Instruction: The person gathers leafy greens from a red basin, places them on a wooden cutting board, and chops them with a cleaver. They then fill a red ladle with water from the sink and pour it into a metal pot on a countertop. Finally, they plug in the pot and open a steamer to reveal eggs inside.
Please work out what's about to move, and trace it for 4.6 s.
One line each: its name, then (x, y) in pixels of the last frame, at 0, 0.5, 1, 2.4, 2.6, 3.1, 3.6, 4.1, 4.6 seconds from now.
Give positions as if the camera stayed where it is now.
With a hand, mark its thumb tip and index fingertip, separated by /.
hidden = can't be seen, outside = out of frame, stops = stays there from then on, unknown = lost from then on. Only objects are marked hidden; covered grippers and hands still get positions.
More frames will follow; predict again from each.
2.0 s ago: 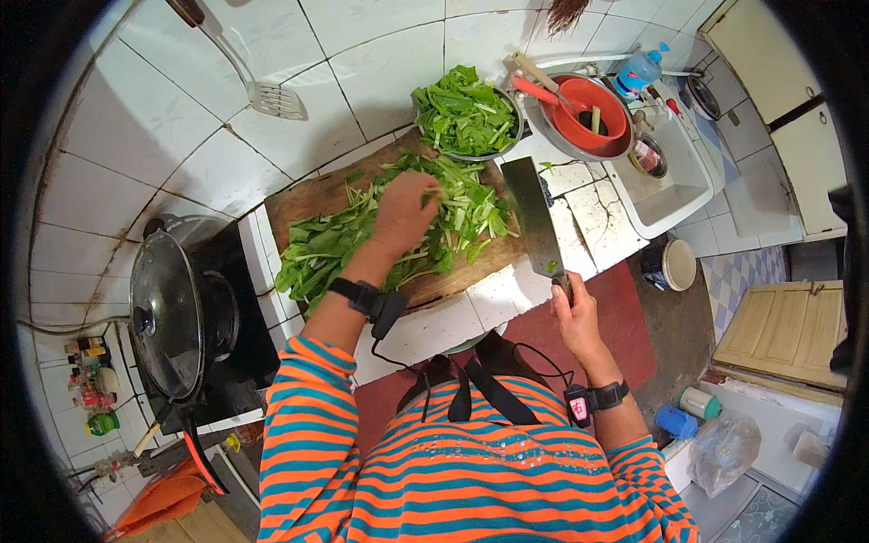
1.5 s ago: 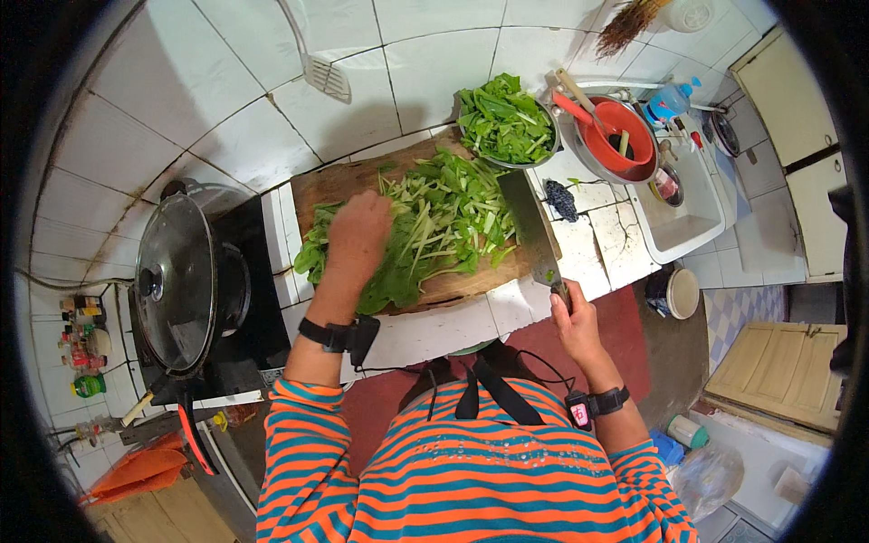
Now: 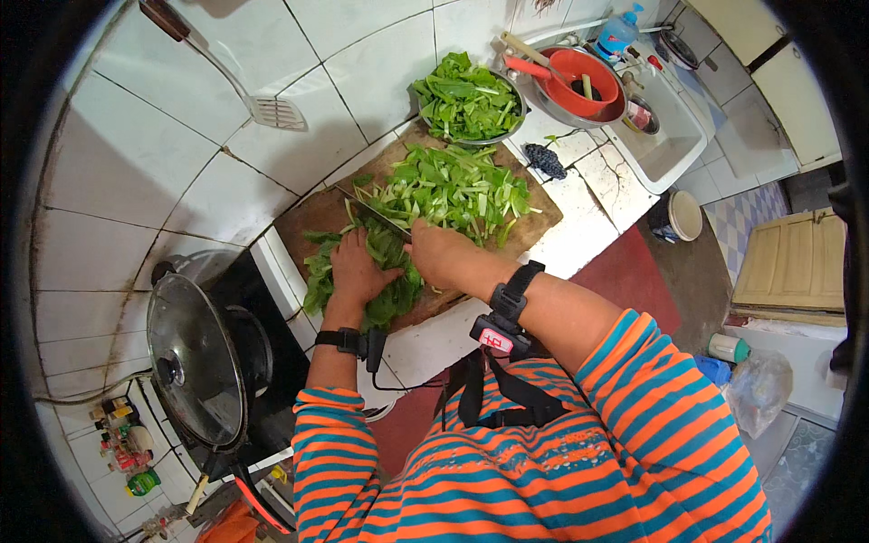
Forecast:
cleaver with wooden handle: (380, 217) (398, 225) (410, 203) (389, 245) (382, 240) (366, 232) (374, 213) (366, 226) (415, 258)
pile of leafy greens: (418, 214) (416, 216) (407, 228) (415, 214) (418, 217) (421, 212) (415, 217) (413, 207) (419, 220)
left hand: (397, 273)/(361, 227) (398, 270)/(358, 224) (396, 267)/(356, 222) (393, 274)/(343, 234) (389, 274)/(346, 239) (383, 277)/(351, 246) (383, 278)/(359, 245) (385, 278)/(356, 249) (403, 302)/(358, 264)
right hand: (411, 252)/(423, 243) (433, 250)/(447, 242) (448, 233)/(464, 228) (431, 280)/(448, 267) (421, 274)/(437, 263) (398, 264)/(416, 255) (414, 248)/(433, 236) (397, 246)/(416, 233) (463, 293)/(477, 281)

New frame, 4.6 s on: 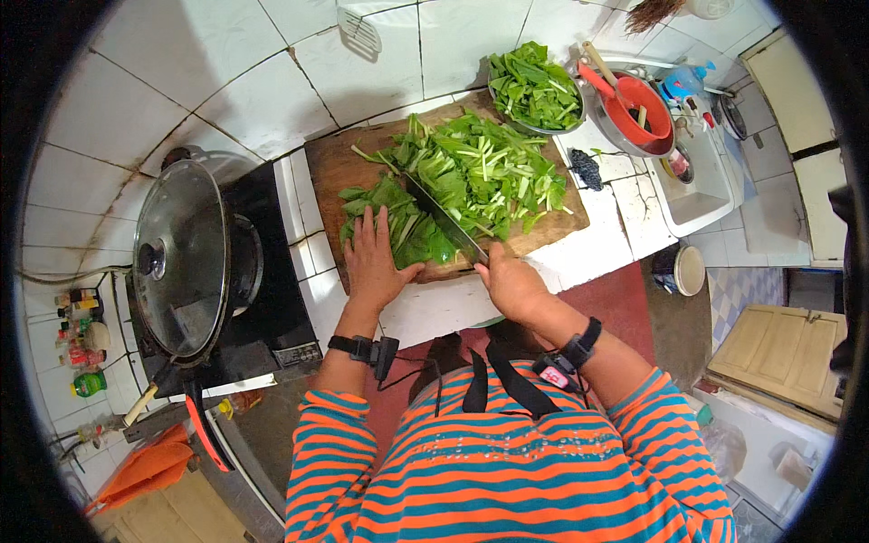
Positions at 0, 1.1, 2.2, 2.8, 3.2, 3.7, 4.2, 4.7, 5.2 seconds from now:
cleaver with wooden handle: (441, 217) (416, 208) (410, 187) (395, 232) (395, 214) (423, 210) (546, 237) (459, 229) (463, 235)
pile of leafy greens: (455, 183) (455, 179) (455, 178) (454, 180) (462, 176) (474, 170) (461, 175) (472, 170) (490, 165)
left hand: (413, 259)/(382, 207) (392, 225)/(357, 184) (388, 225)/(369, 196) (393, 259)/(372, 235) (381, 246)/(371, 234) (382, 231)/(352, 205) (404, 229)/(391, 182) (371, 242)/(363, 197) (377, 273)/(369, 264)
right hand: (479, 265)/(495, 258) (447, 252)/(466, 244) (440, 222)/(459, 217) (431, 265)/(447, 254) (428, 245)/(446, 239) (481, 250)/(494, 242) (589, 282)/(593, 267) (530, 234)/(531, 222) (536, 244)/(535, 231)

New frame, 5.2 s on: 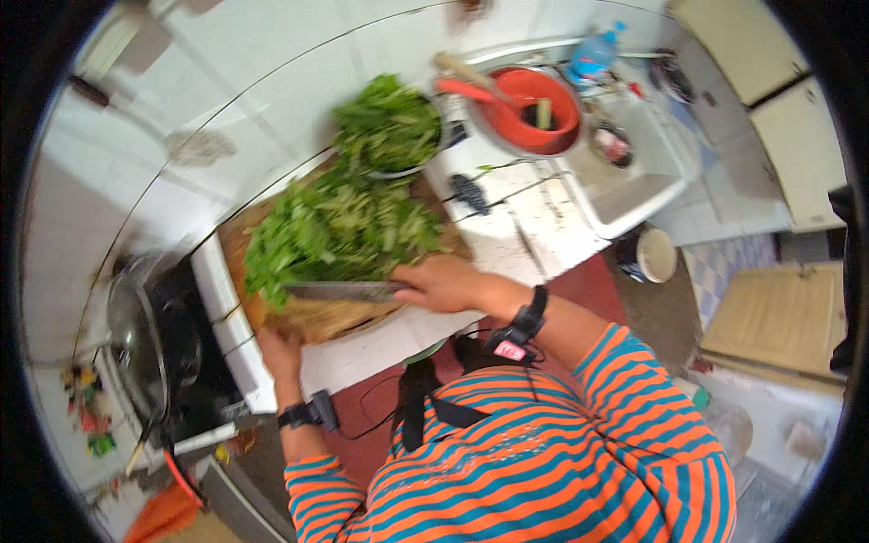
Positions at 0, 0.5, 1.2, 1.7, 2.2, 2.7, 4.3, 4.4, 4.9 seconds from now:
cleaver with wooden handle: (353, 291) (428, 253) (372, 209) (362, 200) (370, 205) stops
pile of leafy greens: (339, 231) (337, 234) (314, 251) stops
short pale green stalk: (543, 113) (543, 113) (543, 113) (543, 113) (543, 113) (543, 113) (539, 74) (505, 164) (316, 339)
left hand: (293, 334)/(286, 326) (264, 282)/(254, 260) (260, 263)/(256, 246) (275, 287)/(271, 262) (310, 293)/(309, 271) (346, 429)/(348, 420) (432, 362)/(413, 352) (449, 305)/(432, 287) (315, 356)/(311, 351)
right hand: (400, 298)/(405, 282) (489, 294)/(487, 274) (428, 247)/(425, 221) (420, 246)/(410, 218) (312, 304)/(309, 302) (332, 230)/(321, 216) (545, 91)/(545, 88) (531, 164)/(523, 159) (478, 137)/(473, 123)

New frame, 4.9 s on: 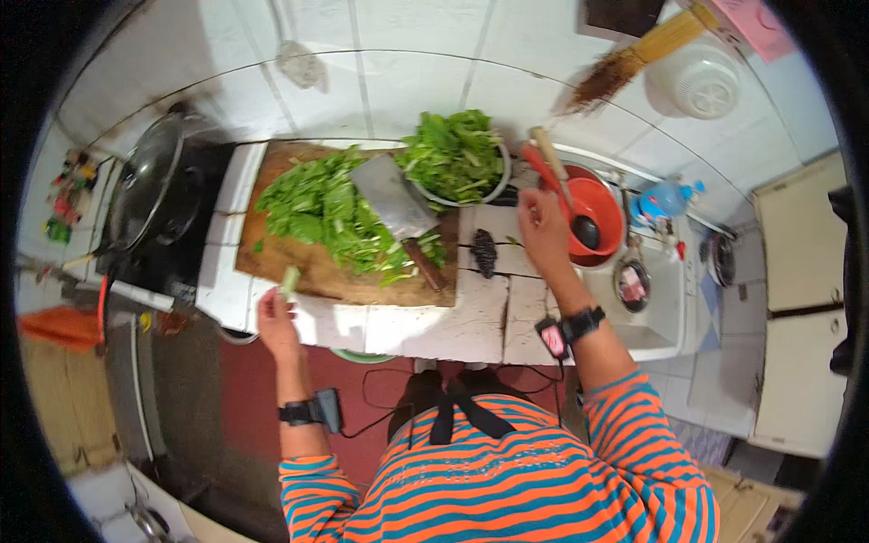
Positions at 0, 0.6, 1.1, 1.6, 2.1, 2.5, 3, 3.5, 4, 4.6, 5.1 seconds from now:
short pale green stalk: (288, 282) (274, 258) stops
red plastic water ladle: (587, 217) (585, 222) (594, 229) (592, 229) (553, 333) (573, 414) (623, 413) (674, 302) (681, 282) stops
metal ladle with wooden handle: (566, 190) (552, 205) (596, 259) (652, 267) (590, 257) (596, 276) (593, 268) stops
left hand: (277, 295)/(277, 290) (343, 323)/(346, 310) (521, 234)/(522, 240) (517, 288)/(511, 277) (509, 448)/(492, 416) (545, 489)/(542, 457) (575, 483)/(567, 471) (653, 332)/(648, 339) (665, 315)/(659, 320) stops
right hand: (521, 210)/(524, 196) (554, 214)/(556, 204) (603, 268)/(591, 257) (656, 326)/(656, 282) (590, 284)/(584, 264) (607, 280)/(599, 260) (630, 342)/(627, 325) (676, 260)/(677, 248) (663, 251)/(661, 239) (667, 245)/(663, 240) (661, 241)/(658, 237)

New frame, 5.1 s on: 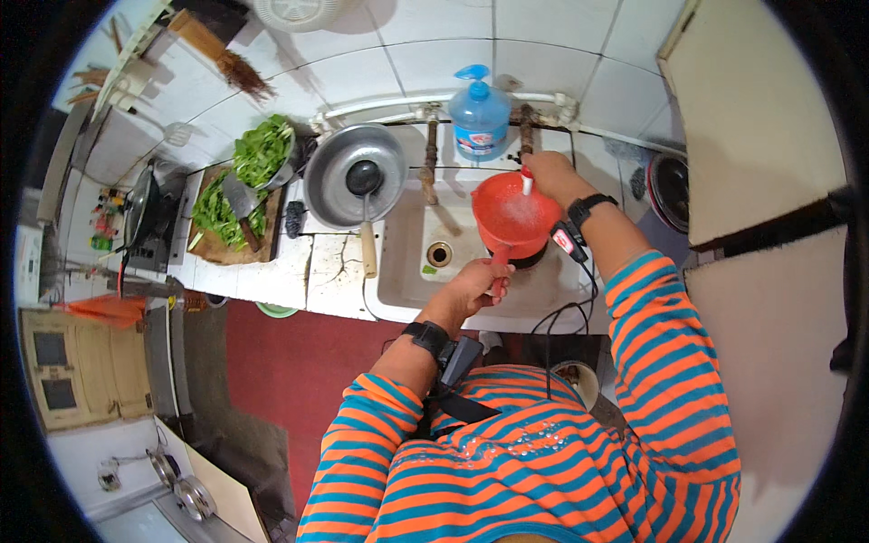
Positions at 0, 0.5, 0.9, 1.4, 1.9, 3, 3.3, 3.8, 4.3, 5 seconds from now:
red plastic water ladle: (515, 213) (517, 218) (516, 220) (515, 212) (515, 214) (509, 216) (507, 218) (502, 226) (470, 287) (310, 387)
left hand: (513, 268)/(508, 271) (516, 275)/(512, 276) (517, 275)/(512, 277) (510, 277)/(505, 275) (512, 275)/(507, 276) (506, 280)/(503, 279) (504, 283)/(500, 281) (498, 293)/(498, 286) (440, 373)/(444, 360) (334, 457)/(333, 437)
right hand: (532, 171)/(533, 169) (530, 172)/(530, 170) (537, 174)/(531, 169) (536, 173)/(530, 164) (537, 172)/(530, 165) (532, 172)/(541, 159) (533, 170)/(547, 153) (523, 163)/(539, 163) (551, 179)/(555, 166) (493, 259)/(489, 254)

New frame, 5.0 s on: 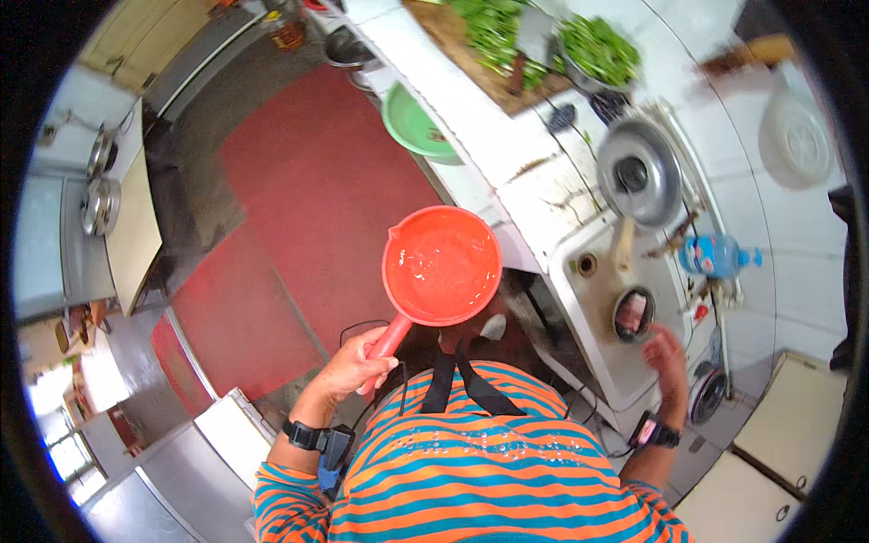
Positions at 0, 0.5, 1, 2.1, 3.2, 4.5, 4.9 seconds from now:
red plastic water ladle: (441, 266) (239, 200) (140, 190) (100, 147) (122, 169) (108, 169) (97, 169)
steel steamer pot with domed lid: (100, 206) (100, 206) (100, 206) (100, 206) (96, 209) (89, 222) (89, 222)
left hand: (400, 362)/(405, 334) (259, 275)/(258, 270) (155, 216)/(158, 216) (107, 141)/(111, 145) (120, 134)/(125, 144) (109, 139)/(113, 148) (101, 143)/(104, 151)
right hand: (658, 338)/(652, 328) (419, 214)/(412, 211) (247, 96)/(247, 98) (150, 75)/(153, 78) (102, 186)/(110, 188) (122, 142)/(123, 145) (124, 146)/(126, 149)

